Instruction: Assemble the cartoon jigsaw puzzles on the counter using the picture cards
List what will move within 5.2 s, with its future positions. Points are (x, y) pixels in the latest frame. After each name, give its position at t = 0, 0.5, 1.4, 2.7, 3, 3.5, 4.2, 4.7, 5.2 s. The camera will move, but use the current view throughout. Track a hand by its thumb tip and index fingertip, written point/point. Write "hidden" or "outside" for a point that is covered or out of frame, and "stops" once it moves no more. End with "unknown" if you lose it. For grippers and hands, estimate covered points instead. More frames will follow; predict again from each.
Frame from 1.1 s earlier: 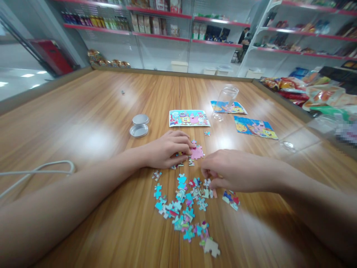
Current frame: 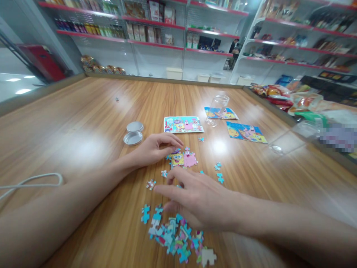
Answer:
left hand: (178, 150)/(183, 150) (183, 167)/(193, 156) (185, 177)/(198, 159) (179, 157)/(185, 151) (179, 163)/(185, 155) (179, 169)/(189, 158) stops
right hand: (167, 207)/(163, 197) (208, 156)/(199, 147) (183, 238)/(178, 226) (199, 172)/(196, 176) (202, 175)/(200, 180) (185, 205)/(186, 200) (206, 249)/(209, 227) (164, 263)/(164, 240) (190, 234)/(177, 232)

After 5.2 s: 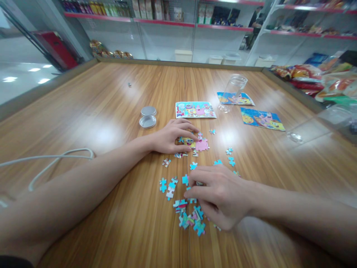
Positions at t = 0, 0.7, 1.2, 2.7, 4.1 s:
left hand: (192, 151)/(201, 142) (191, 150)/(200, 143) (189, 151)/(198, 142) (158, 169)/(152, 161) (182, 193)/(174, 187)
right hand: (201, 205)/(189, 203) (231, 162)/(232, 162) (234, 183)/(240, 172) (211, 142)/(208, 143) (204, 204)/(196, 201)

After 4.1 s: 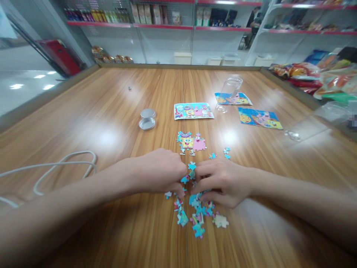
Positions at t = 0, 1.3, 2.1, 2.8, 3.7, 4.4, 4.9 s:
pale patterned puzzle piece: hidden hidden (217, 175) (204, 166) (189, 149) (190, 151) (192, 152)
left hand: (180, 192)/(173, 186) (191, 187)/(201, 174) (181, 144)/(194, 142) (183, 147)/(196, 143) (183, 148)/(195, 144) (183, 148)/(195, 143) (186, 154)/(201, 148)
right hand: (202, 202)/(194, 199) (215, 177)/(228, 171) (215, 186)/(215, 178) (205, 162)/(204, 165) (195, 150)/(188, 152) (201, 150)/(193, 150) (214, 148)/(211, 149)

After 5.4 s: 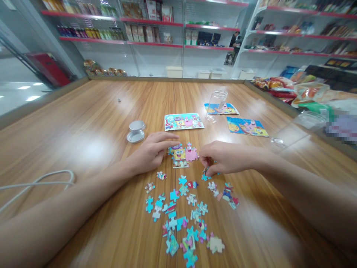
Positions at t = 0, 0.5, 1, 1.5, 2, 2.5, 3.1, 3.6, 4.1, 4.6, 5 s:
turquoise patterned puzzle piece: (204, 170) (191, 147) (177, 148) (169, 152) (171, 154) (179, 146) (186, 147) (185, 148) hidden hidden hidden
left hand: (166, 147)/(182, 145) (168, 148)/(180, 150) (176, 152)/(175, 152) (169, 152)/(168, 154) (171, 152)/(169, 156) (179, 145)/(178, 147) (185, 160)/(187, 159) (185, 160)/(186, 158) (185, 161)/(185, 160) (183, 160)/(192, 154) (182, 161)/(193, 153)
right hand: (208, 175)/(209, 169) (193, 148)/(191, 146) (186, 155)/(182, 150) (188, 157)/(182, 155) (188, 156)/(181, 154) (188, 145)/(185, 141) (188, 144)/(190, 146) (190, 143)/(191, 146) (200, 133)/(197, 134) (200, 149)/(194, 150) (214, 152)/(209, 151)

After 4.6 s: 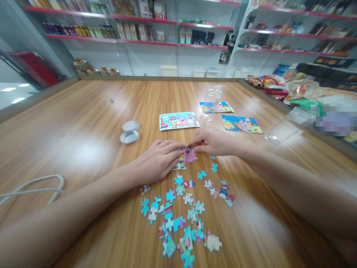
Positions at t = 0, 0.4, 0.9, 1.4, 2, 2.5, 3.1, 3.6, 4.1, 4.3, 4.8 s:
small turquoise puzzle piece: (213, 157) (213, 157) (211, 155) (193, 146) (165, 148) (165, 151) (164, 155) (166, 157) stops
left hand: (179, 160)/(188, 153) (178, 160)/(189, 152) (160, 140)/(169, 136) (173, 152)/(176, 143) (166, 143)/(165, 147) (164, 152)/(167, 148) (167, 163)/(161, 153) (164, 160)/(166, 159) (159, 157)/(167, 159) stops
right hand: (196, 147)/(190, 149) (209, 151)/(205, 150) (215, 159)/(215, 157) (195, 146)/(195, 150) (177, 153)/(172, 144) (175, 154)/(171, 145) (176, 154)/(170, 146) (176, 154)/(169, 146) (173, 153)/(171, 154) (173, 168)/(170, 173) (190, 179)/(193, 182)

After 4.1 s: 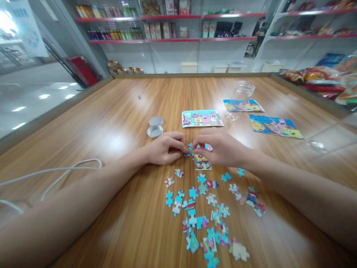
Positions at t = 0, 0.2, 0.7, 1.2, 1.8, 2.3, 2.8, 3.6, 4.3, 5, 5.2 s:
turquoise and white puzzle piece: (193, 221) (193, 221) (193, 221) (191, 215) (191, 142) (188, 144) (187, 145) (189, 142) (188, 145) (187, 144) (183, 143)
right hand: (196, 151)/(194, 151) (196, 166)/(192, 171) (213, 180)/(216, 183) (197, 210)/(198, 211) (193, 139)/(193, 141) (188, 140)/(185, 143) (184, 140)/(184, 141) (186, 137)/(186, 138) (186, 139)/(185, 140) (185, 138)/(185, 138) (181, 138)/(181, 139)

